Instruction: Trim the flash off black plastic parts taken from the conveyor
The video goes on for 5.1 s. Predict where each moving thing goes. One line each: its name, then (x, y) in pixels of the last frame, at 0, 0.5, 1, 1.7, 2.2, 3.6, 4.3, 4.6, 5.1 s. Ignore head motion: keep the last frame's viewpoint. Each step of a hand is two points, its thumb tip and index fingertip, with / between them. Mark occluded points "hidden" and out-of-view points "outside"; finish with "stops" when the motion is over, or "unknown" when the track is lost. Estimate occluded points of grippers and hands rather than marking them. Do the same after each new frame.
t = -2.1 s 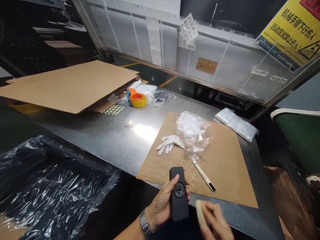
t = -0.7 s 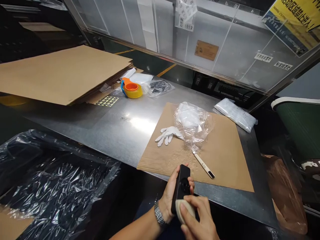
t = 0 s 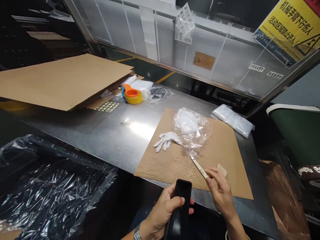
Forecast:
black rectangular plastic part: (179, 208) (184, 218) (186, 217) (160, 178) (158, 178) (155, 177) (148, 179) (149, 180) (154, 178)
cream utility knife: (201, 170) (201, 170) (201, 170) (193, 195) (172, 215) (176, 210) (173, 213) (172, 213) (179, 210)
left hand: (188, 199)/(188, 194) (189, 221)/(193, 212) (187, 206)/(196, 204) (151, 163)/(165, 159) (147, 164)/(155, 155) (139, 168)/(146, 155) (129, 177)/(133, 157) (131, 177)/(134, 158) (140, 169)/(148, 157)
right hand: (208, 179)/(205, 171) (196, 209)/(189, 203) (201, 187)/(201, 192) (192, 195)/(193, 207) (169, 213)/(173, 233) (172, 211)/(169, 220) (183, 215)/(174, 201) (181, 216)/(173, 201) (178, 211)/(173, 214)

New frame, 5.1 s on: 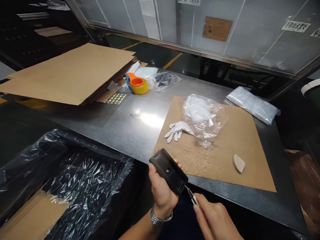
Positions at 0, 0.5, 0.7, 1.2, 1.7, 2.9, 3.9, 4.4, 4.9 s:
black rectangular plastic part: (169, 171) (176, 174) (178, 173) (176, 173) (180, 173) (179, 175) stops
cream utility knife: (198, 206) (195, 211) (183, 230) (200, 210) (202, 209) (204, 200) (206, 206) (205, 210) (206, 206)
left hand: (153, 162)/(160, 149) (163, 159)/(177, 156) (167, 159)/(181, 162) (166, 159)/(179, 161) (170, 159)/(184, 162) (164, 165)/(168, 152) (166, 160)/(175, 151) (164, 163)/(172, 150) (168, 162)/(174, 151)
right hand: (196, 206)/(191, 208) (190, 204)/(184, 194) (186, 204)/(182, 199) (192, 203)/(188, 194) (193, 200)/(191, 208) (187, 198)/(190, 181) (211, 210)/(203, 195) (210, 213)/(203, 199) (209, 210)/(205, 196)

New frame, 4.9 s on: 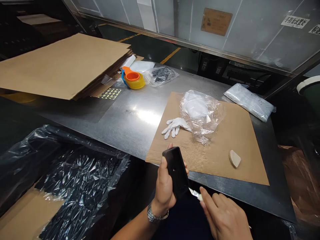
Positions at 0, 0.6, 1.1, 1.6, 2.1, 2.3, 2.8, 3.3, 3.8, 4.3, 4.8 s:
black rectangular plastic part: (176, 173) (178, 174) (179, 171) (188, 178) (194, 183) (194, 186) (198, 200) (195, 195) (190, 183) (205, 185) (207, 192)
cream utility knife: (202, 199) (202, 200) (201, 219) (219, 162) (223, 165) stops
left hand: (164, 157)/(171, 146) (169, 155)/(175, 147) (169, 154)/(176, 146) (184, 158)/(197, 170) (195, 165)/(203, 177) (198, 168)/(210, 180) (196, 172)/(211, 198) (194, 172)/(200, 168) (193, 168)/(197, 164) (199, 189)/(198, 185) (208, 206)/(200, 215)
right hand: (205, 203)/(201, 190) (205, 201)/(207, 210) (196, 201)/(194, 223) (218, 160)/(217, 158) (185, 210)/(183, 203) (190, 201)/(185, 200) (208, 168)/(203, 167) (205, 172)/(205, 191) (206, 199)/(199, 169) (208, 171)/(202, 170) (208, 176)/(203, 177)

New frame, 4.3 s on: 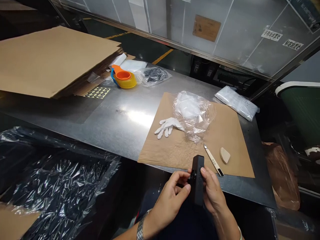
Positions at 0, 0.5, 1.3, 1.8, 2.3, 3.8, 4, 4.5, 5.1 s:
black rectangular plastic part: (197, 180) (199, 186) (198, 187) (198, 187) (198, 188) (203, 186) stops
left hand: (191, 184)/(191, 180) (200, 198)/(193, 208) (198, 201)/(194, 208) (199, 198)/(194, 207) (198, 199)/(195, 209) (201, 200)/(195, 205) (200, 200)/(194, 206) (199, 194)/(194, 206) (200, 195)/(195, 204)
right hand: (200, 167)/(195, 166) (200, 171)/(195, 173) (199, 174)/(195, 171) (198, 173)/(195, 170) (198, 174)/(195, 170) (207, 174)/(203, 169) (207, 174)/(203, 169) (206, 174)/(202, 171) (207, 173)/(200, 174)

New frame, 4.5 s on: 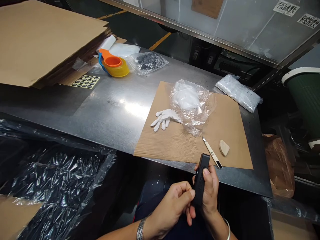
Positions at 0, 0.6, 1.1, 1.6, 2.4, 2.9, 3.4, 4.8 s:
left hand: (197, 189)/(191, 199) (197, 190)/(192, 198) (198, 189)/(193, 198) (199, 189)/(191, 196) (199, 192)/(191, 196) (199, 192)/(190, 197) (195, 179)/(192, 194) (203, 200)/(191, 198)

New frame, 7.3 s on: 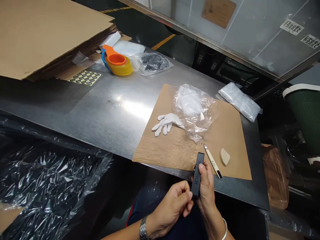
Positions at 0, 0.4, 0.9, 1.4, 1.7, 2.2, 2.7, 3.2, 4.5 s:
black rectangular plastic part: (198, 175) (193, 155) (193, 154) (193, 154) (193, 154) (193, 154) (193, 154) (192, 154) (178, 164)
small clear plastic bag: hidden hidden hidden (202, 113) (204, 130) (192, 138) (200, 148) (188, 151) (171, 147)
left hand: (196, 191)/(187, 198) (180, 171)/(182, 173) unknown
right hand: (201, 164)/(198, 160) (193, 144)/(195, 142) (196, 110)/(198, 108) (202, 111)/(202, 111) (202, 125)/(201, 126) (202, 142)/(200, 146) (198, 151)/(201, 158) (195, 155)/(192, 158) (186, 170)/(186, 160)

